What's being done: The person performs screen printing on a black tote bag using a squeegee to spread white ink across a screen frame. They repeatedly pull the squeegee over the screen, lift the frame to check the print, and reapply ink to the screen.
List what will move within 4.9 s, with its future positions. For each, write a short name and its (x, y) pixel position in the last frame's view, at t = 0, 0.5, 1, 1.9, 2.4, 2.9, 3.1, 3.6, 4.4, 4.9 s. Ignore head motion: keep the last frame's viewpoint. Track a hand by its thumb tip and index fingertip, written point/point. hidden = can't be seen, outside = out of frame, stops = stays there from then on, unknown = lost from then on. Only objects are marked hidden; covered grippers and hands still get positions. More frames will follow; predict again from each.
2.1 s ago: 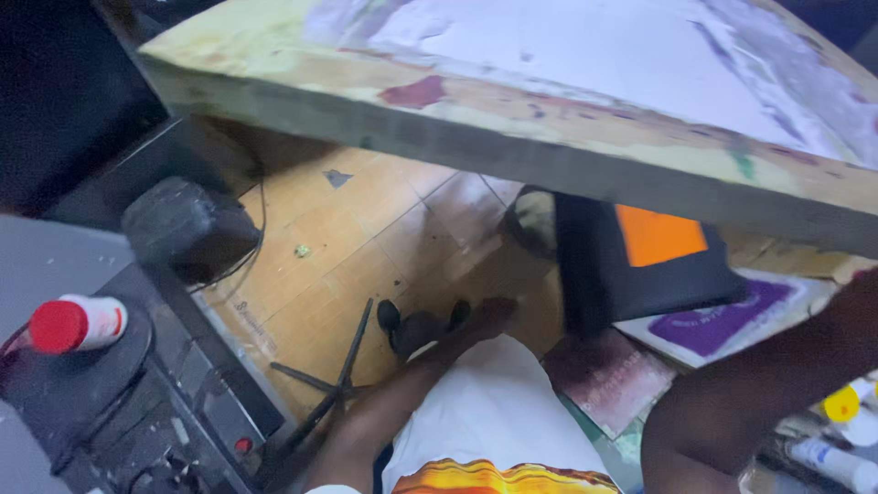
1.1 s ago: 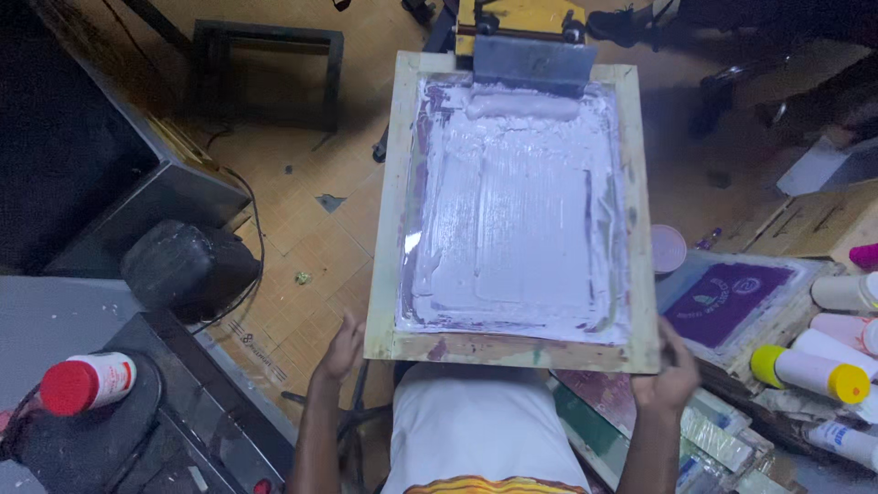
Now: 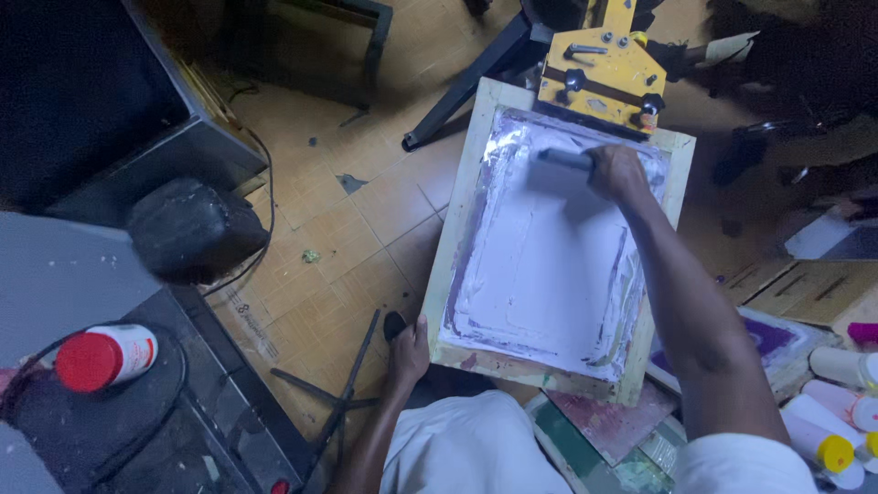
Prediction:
grey squeegee: (590, 165) (541, 262) (556, 200) (566, 288) (588, 293) (580, 288) (575, 191) (498, 314) (565, 303) (599, 243)
left hand: (421, 315)/(427, 338) (417, 314)/(425, 329) (417, 314)/(423, 331) (417, 311)/(424, 330) (417, 309)/(421, 330) (411, 310)/(413, 315) (414, 309)/(418, 322) (408, 311)/(415, 330) stops
right hand: (590, 177)/(582, 162) (542, 281)/(538, 261) (567, 214)/(566, 212) (559, 306)/(549, 283) (586, 309)/(573, 287) (583, 288)/(576, 282) (564, 200)/(561, 191) (498, 330)/(493, 305) (565, 310)/(563, 291) (606, 253)/(595, 235)

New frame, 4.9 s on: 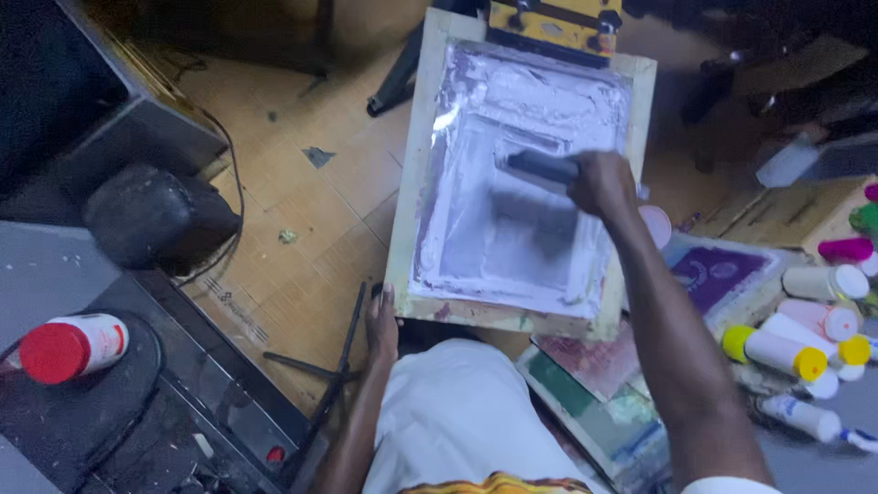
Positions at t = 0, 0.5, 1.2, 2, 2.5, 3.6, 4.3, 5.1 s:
wooden screen printing frame: (519, 178) (525, 179) (535, 177) (528, 192) (554, 179) (620, 128) (643, 128) (660, 141)
grey squeegee: (565, 172) (508, 216) (584, 140) (577, 84) outside stops
black tote bag with orange print: hidden hidden hidden hidden hidden (468, 278) (607, 77) (607, 77)
yellow screen clamp arm: (554, 22) (554, 22) (554, 22) (554, 22) outside hidden hidden hidden
left hand: (387, 281)/(390, 286) (395, 293)/(400, 302) (402, 292)/(409, 307) (393, 297)/(406, 311) (380, 294)/(393, 297) (438, 295)/(434, 276) (372, 284)/(375, 281) (513, 291)/(517, 281)
right hand: (576, 186)/(564, 170) (523, 213)/(523, 201) (590, 144)/(575, 136) (582, 88)/(570, 81) (718, 189)/(715, 178) (862, 346)/outside outside outside

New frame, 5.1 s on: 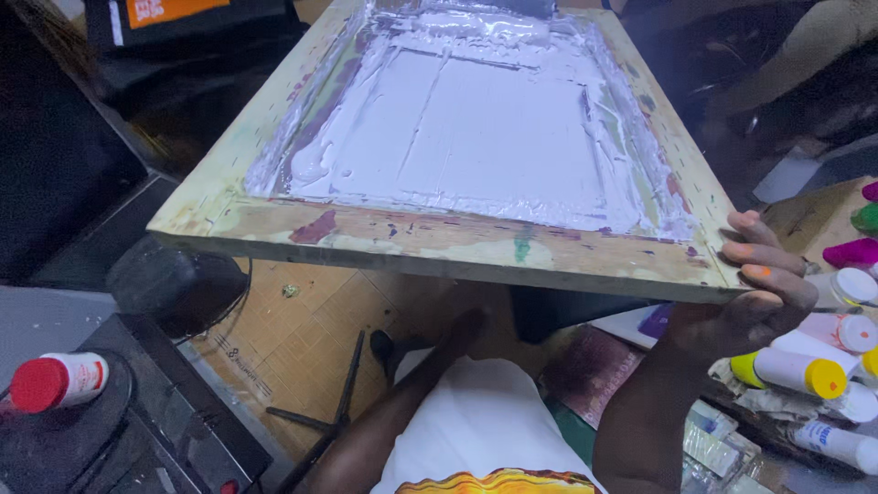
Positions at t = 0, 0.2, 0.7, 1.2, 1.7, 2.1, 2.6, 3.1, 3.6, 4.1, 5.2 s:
wooden screen printing frame: (473, 123) (481, 116) (513, 158) (485, 213) (475, 222) (467, 214) (465, 206) (461, 200) (469, 204) (469, 203) (481, 201)
grey squeegee: (505, 5) (505, 5) (505, 5) (505, 5) (505, 5) (458, 117) (420, 162) (416, 262) (453, 227) (463, 225) (423, 152)
black tote bag with orange print: (569, 310) (534, 302) hidden hidden hidden hidden hidden hidden hidden hidden hidden
left hand: (484, 317)/(489, 307) (499, 328)/(486, 336) (400, 329)/(408, 312) (363, 312)/(377, 318) (357, 300)/(363, 312) (353, 300)/(364, 319) (358, 299)/(365, 319) (355, 299)/(362, 320) (357, 299)/(366, 318) (355, 299)/(364, 316) (361, 322)/(366, 327)
right hand: (768, 300)/(755, 274) (785, 302)/(769, 274) (780, 318)/(766, 294) (653, 316)/(625, 305) (497, 167)/(504, 170) (490, 128)/(487, 111) (467, 195)/(458, 177) (481, 284)/(473, 264) (505, 247)/(501, 239) (511, 260)/(500, 244) (471, 179)/(464, 172)

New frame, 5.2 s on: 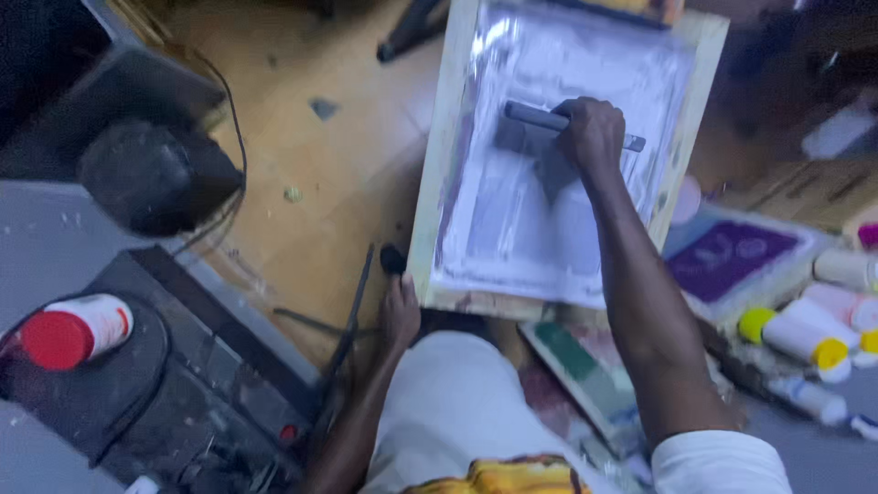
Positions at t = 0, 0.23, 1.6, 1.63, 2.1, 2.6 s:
wooden screen printing frame: (562, 158) (565, 172) (563, 174) (563, 176) (562, 173) (553, 192)
grey squeegee: (569, 130) (529, 248) (581, 259) (600, 227) (596, 245) (660, 169)
left hand: (409, 283)/(410, 284) (407, 284)/(414, 293) (409, 293)/(422, 294) (410, 294)/(422, 294) (404, 289)/(416, 287) (391, 292)/(411, 291)
right hand: (565, 136)/(557, 123) (529, 254)/(523, 234) (604, 242)/(600, 224) (618, 219)/(615, 199) (613, 209)/(607, 203) (663, 134)/(645, 120)

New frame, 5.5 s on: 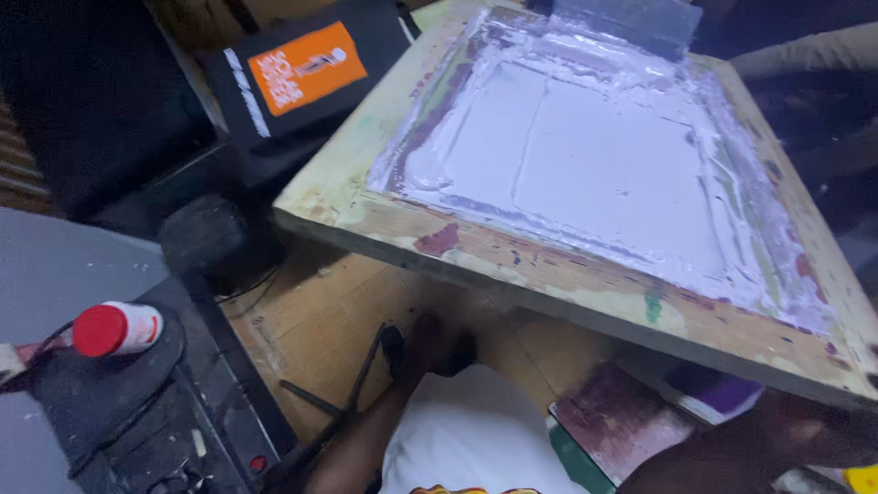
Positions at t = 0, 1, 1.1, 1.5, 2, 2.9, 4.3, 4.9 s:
wooden screen printing frame: (590, 178) (585, 223) (573, 229) (533, 242) (520, 245) (519, 246) (518, 230) (516, 237)
grey squeegee: (626, 22) (626, 22) (626, 22) (626, 22) (626, 22) (396, 176) (469, 324) (469, 325)
left hand: (448, 326)/(448, 315) (451, 332)/(471, 346) (432, 323)/(454, 337) (375, 302)/(406, 311) (396, 306)/(401, 321) (403, 312)/(407, 330) (401, 304)/(401, 323) (395, 305)/(398, 327)
right hand: (871, 418)/(857, 370) (779, 428)/(799, 416) (729, 422)/(746, 405) (641, 379)/(645, 357) (557, 207)/(566, 200) (522, 208)/(516, 187) (531, 341)/(523, 323) (527, 342)/(520, 320)

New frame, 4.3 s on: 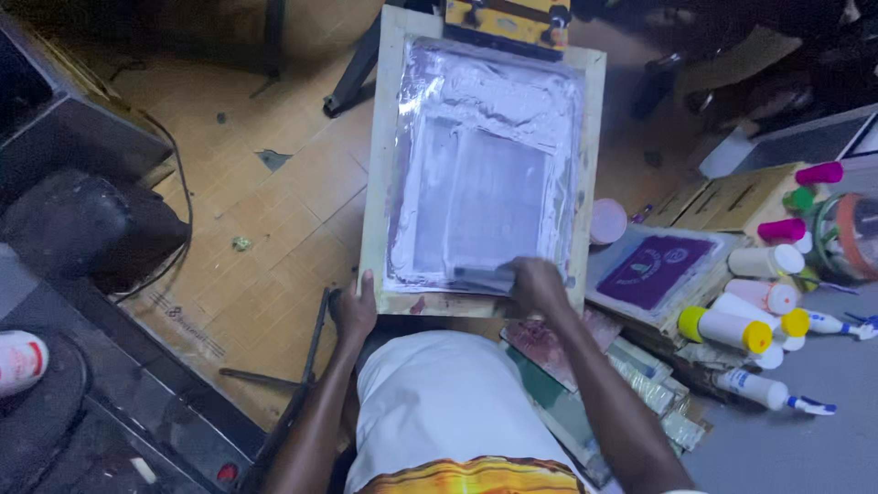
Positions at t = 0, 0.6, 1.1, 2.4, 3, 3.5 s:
wooden screen printing frame: (483, 167) (485, 176) (488, 172) (503, 172) stops
grey squeegee: (502, 280) (510, 281) (485, 118) (496, 137) (556, 150) (547, 269)
left hand: (370, 267)/(371, 287) (365, 269)/(370, 292) (370, 286)/(374, 309) (384, 294)/(394, 314) stops
right hand: (512, 280)/(501, 263) (511, 282)/(500, 262) (494, 124)/(487, 115) (501, 134)/(493, 123) (548, 159)/(548, 151) (546, 269)/(528, 257)

